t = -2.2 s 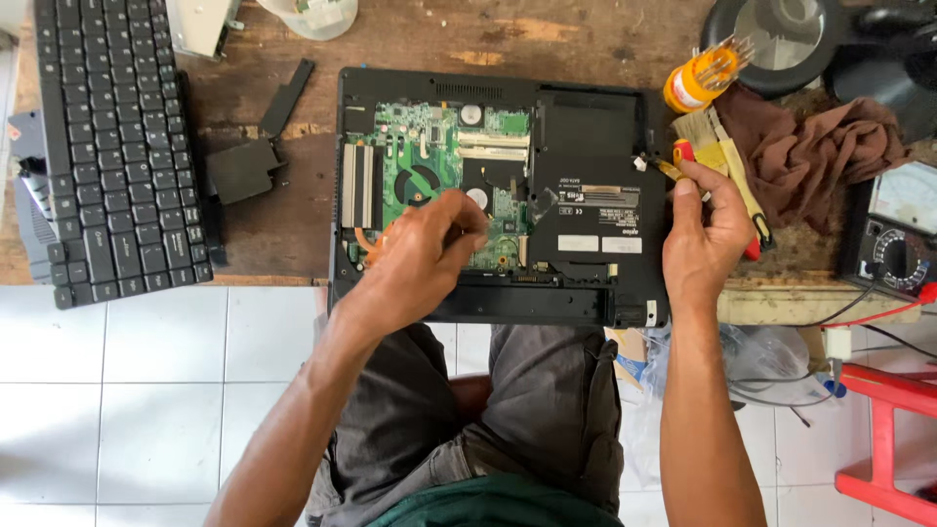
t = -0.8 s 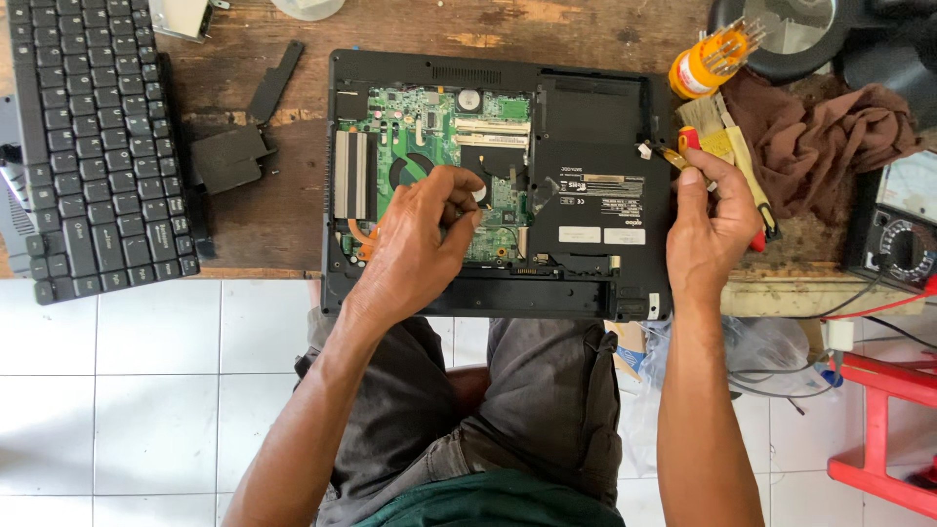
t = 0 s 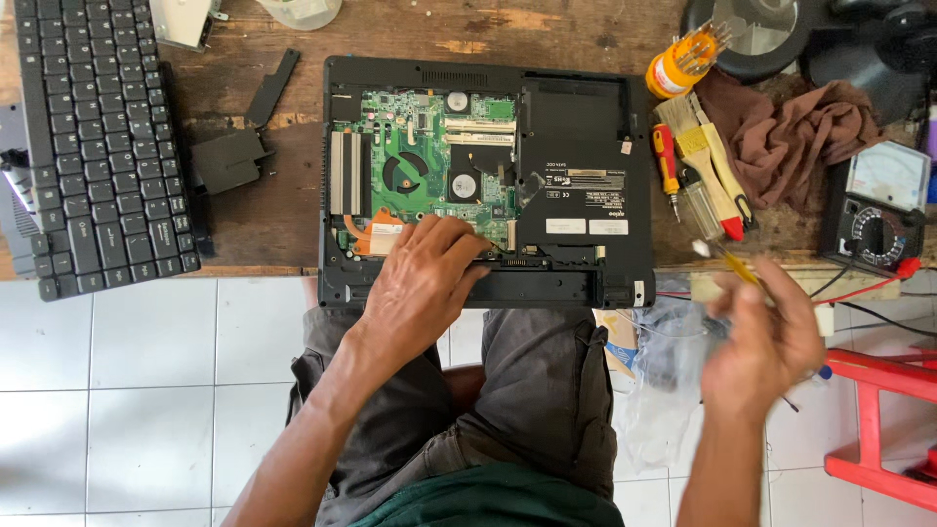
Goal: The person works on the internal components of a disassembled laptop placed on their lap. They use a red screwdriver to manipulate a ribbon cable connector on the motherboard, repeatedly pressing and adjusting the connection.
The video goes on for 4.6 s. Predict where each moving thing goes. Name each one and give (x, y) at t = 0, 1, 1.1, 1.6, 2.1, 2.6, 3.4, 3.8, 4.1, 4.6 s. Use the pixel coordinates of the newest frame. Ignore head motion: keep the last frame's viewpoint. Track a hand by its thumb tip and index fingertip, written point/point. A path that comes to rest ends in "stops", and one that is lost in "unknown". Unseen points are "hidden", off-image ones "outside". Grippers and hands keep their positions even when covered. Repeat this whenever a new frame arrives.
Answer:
short yellow ribbon cable with white connectors: (735, 265) (867, 425) (887, 386) (530, 312) (516, 296) (524, 297) (508, 255) (526, 267) (542, 259) (559, 282)
left hand: (484, 268)/(481, 253) (437, 272)/(430, 251) (437, 269)/(428, 251) (503, 331)/(502, 274) (498, 321)/(491, 281) (487, 295)/(489, 282) (470, 260)/(471, 252) (484, 275)/(487, 269) (507, 269)/(509, 263) (539, 281)/(536, 252)
right hand: (743, 288)/(763, 264) (865, 445)/(854, 417) (889, 399)/(883, 406) (564, 339)/(563, 318) (556, 319)/(556, 302) (560, 322)/(560, 299) (591, 296)/(591, 277) (544, 313)/(545, 289) (568, 311)/(575, 289) (571, 303)/(571, 279)

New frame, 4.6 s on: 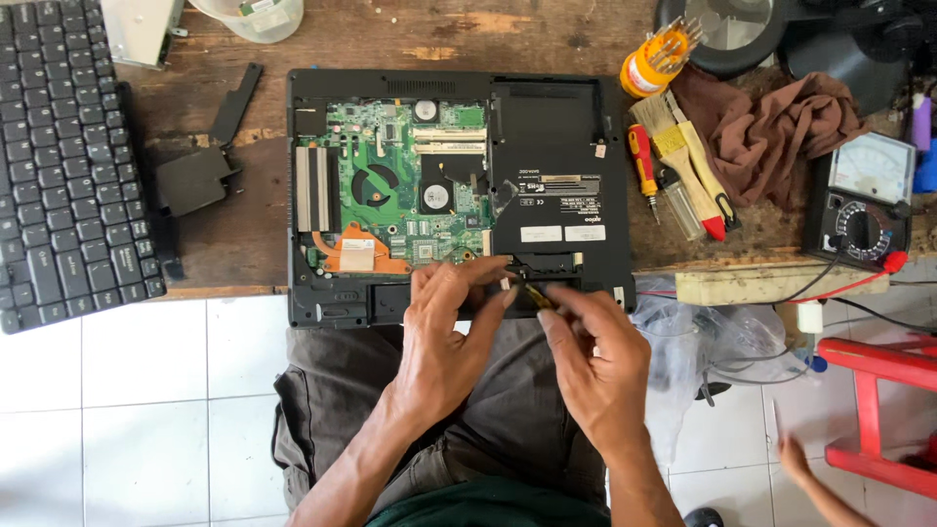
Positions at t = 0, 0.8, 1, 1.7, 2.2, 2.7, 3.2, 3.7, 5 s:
short yellow ribbon cable with white connectors: (533, 294) (492, 285) (511, 275) (528, 298) (533, 294) (549, 281) (515, 252) (508, 257) (524, 246)
left hand: (511, 295)/(506, 265) (494, 302)/(505, 301) (509, 307)/(513, 306) (505, 296)/(510, 287) (503, 294)/(491, 267) (514, 313)/(503, 267) (478, 260)/(486, 223) (479, 260)/(485, 224) (497, 275)/(509, 267)
right hand: (546, 315)/(546, 290) (533, 340)/(527, 320) (535, 323)/(532, 301) (509, 328)/(517, 280) (565, 322)/(555, 291) (550, 284)/(546, 274) (526, 246)/(511, 242) (518, 245)/(507, 246) (621, 251)/(610, 228)

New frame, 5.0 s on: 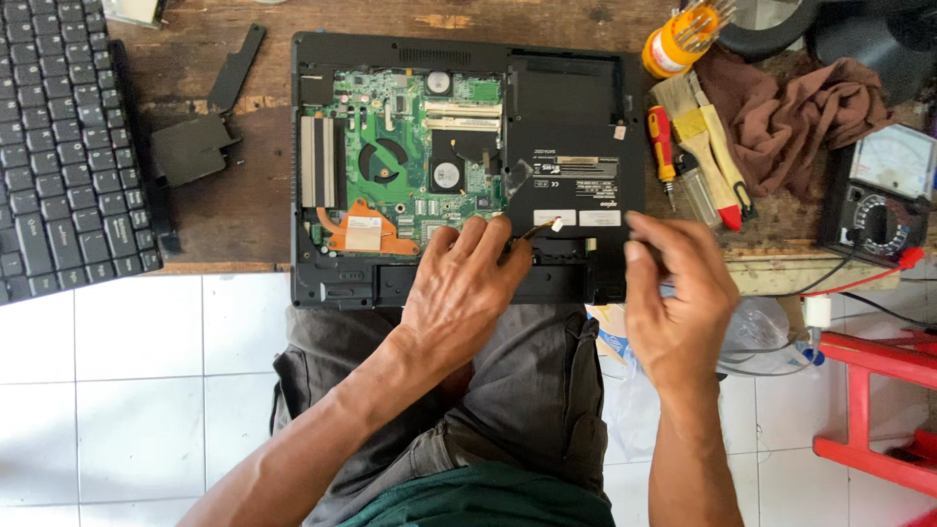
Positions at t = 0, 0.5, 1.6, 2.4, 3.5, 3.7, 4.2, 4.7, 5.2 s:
short yellow ribbon cable with white connectors: (537, 230) (536, 214) (537, 220) (537, 230) (522, 240) (523, 241) (511, 246) (520, 224) (523, 227)
left hand: (509, 260)/(521, 252) (484, 246)/(509, 244) (527, 226)/(542, 204) (523, 226)/(536, 221) (518, 234)/(531, 227) (517, 234)/(530, 227) (509, 239)/(524, 232) (514, 227)/(525, 226) (517, 229)/(528, 224)
right hand: (640, 238)/(630, 214) (589, 267)/(572, 248) (544, 203)/(537, 189) (549, 217)/(537, 214) (556, 272)/(531, 253) (551, 275)/(531, 252) (550, 271)/(527, 252) (557, 259)/(526, 257) (543, 268)/(517, 256)

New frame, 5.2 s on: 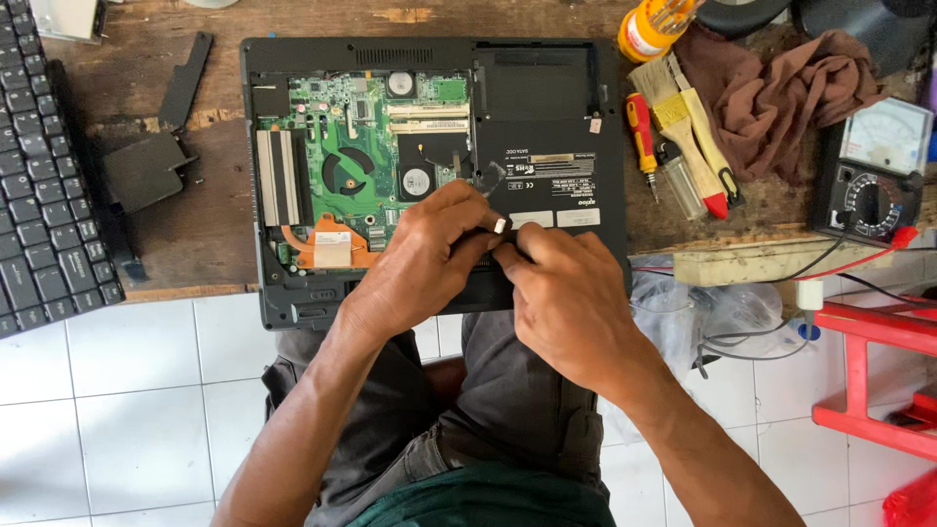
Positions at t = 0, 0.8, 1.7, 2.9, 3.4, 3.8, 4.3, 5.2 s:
red and yellow screwdriver: (641, 135) (641, 135) (668, 116) (553, 280) (549, 281) (570, 275) (572, 278) (637, 294)
left hand: (492, 233)/(502, 228) (480, 265)/(495, 260) (476, 251)/(487, 234) (494, 233)/(510, 223) (493, 234)/(511, 227) (489, 233)/(506, 226) (491, 234)/(505, 227) (489, 265)/(505, 257)
right hand: (521, 272)/(494, 260) (576, 264)/(557, 240) (639, 158)/(666, 124) (519, 271)/(537, 257) (513, 269)/(529, 258) (533, 267)/(552, 253) (533, 267)/(555, 255) (591, 275)/(613, 267)

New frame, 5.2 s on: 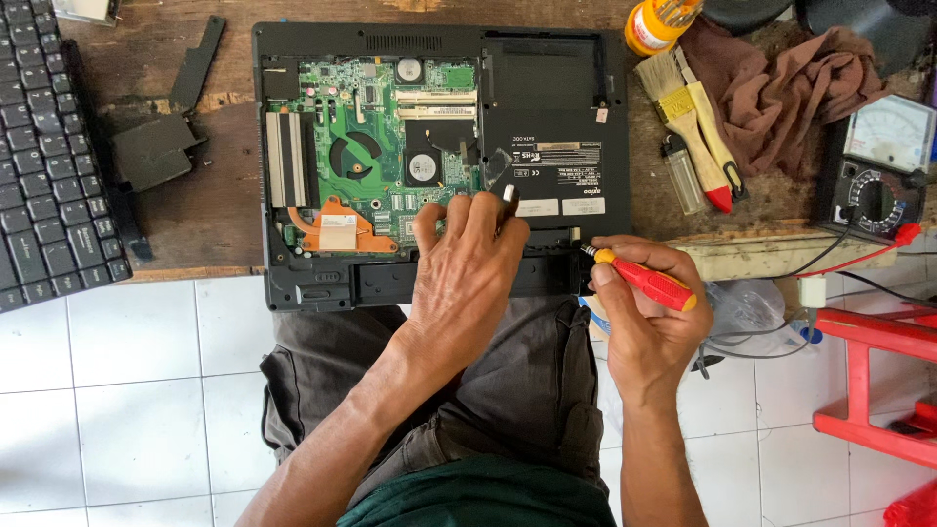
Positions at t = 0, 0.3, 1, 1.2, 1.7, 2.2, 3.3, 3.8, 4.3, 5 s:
short yellow ribbon cable with white connectors: (508, 205) (500, 214) (509, 211) (503, 195) (502, 193) (505, 227) (504, 230) (504, 230) (538, 236) (558, 231)
red and yellow screwdriver: (643, 280) (632, 265) (535, 243) (536, 229) (533, 219) (598, 225) (600, 250) (613, 275) (681, 261) (595, 243)
left hand: (494, 254)/(511, 246) (491, 246)/(503, 247) (495, 256)/(495, 251) (497, 256)/(498, 251) (509, 252)/(504, 248) (527, 255)/(529, 252) (515, 269)/(524, 267) (536, 298)/(535, 265) (538, 224)/(553, 223) (545, 225)/(553, 226)
right hand: (596, 263)/(618, 256) (589, 257)/(592, 253) (531, 257)/(531, 241) (532, 243)/(539, 236) (521, 237)/(537, 223) (622, 225)/(592, 215) (582, 268)/(601, 238) (585, 283)/(590, 262) (649, 279)/(652, 255) (577, 236)/(576, 226)

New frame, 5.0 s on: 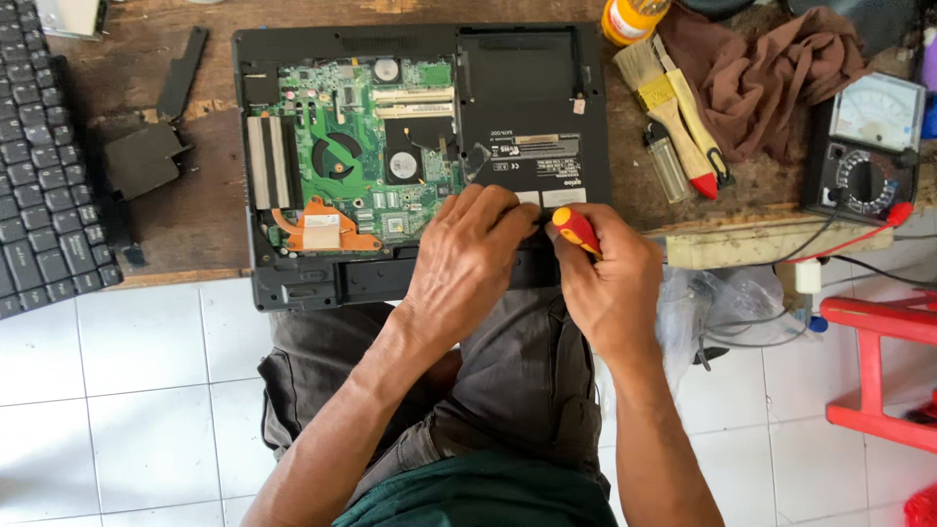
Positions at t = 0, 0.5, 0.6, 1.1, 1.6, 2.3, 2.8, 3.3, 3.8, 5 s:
red and yellow screwdriver: (577, 233) (626, 231) (618, 231) (607, 231) (605, 232) (603, 236) (605, 234) (608, 232) (641, 216) (637, 218)
left hand: (525, 217)/(533, 217) (528, 222)/(528, 230) (530, 222)/(532, 228) (525, 219)/(523, 233) (529, 222)/(527, 228) (533, 226)/(530, 226) (528, 222)/(534, 230) (540, 219)/(538, 230) (543, 223)/(537, 233) (546, 226)/(545, 230)
right hand: (560, 227)/(557, 217) (595, 223)/(597, 215) (591, 222)/(592, 214) (585, 224)/(591, 218) (584, 225)/(589, 217) (583, 224)/(586, 216) (583, 225)/(586, 217) (583, 223)/(586, 215) (605, 218)/(608, 207) (602, 217)/(609, 206)

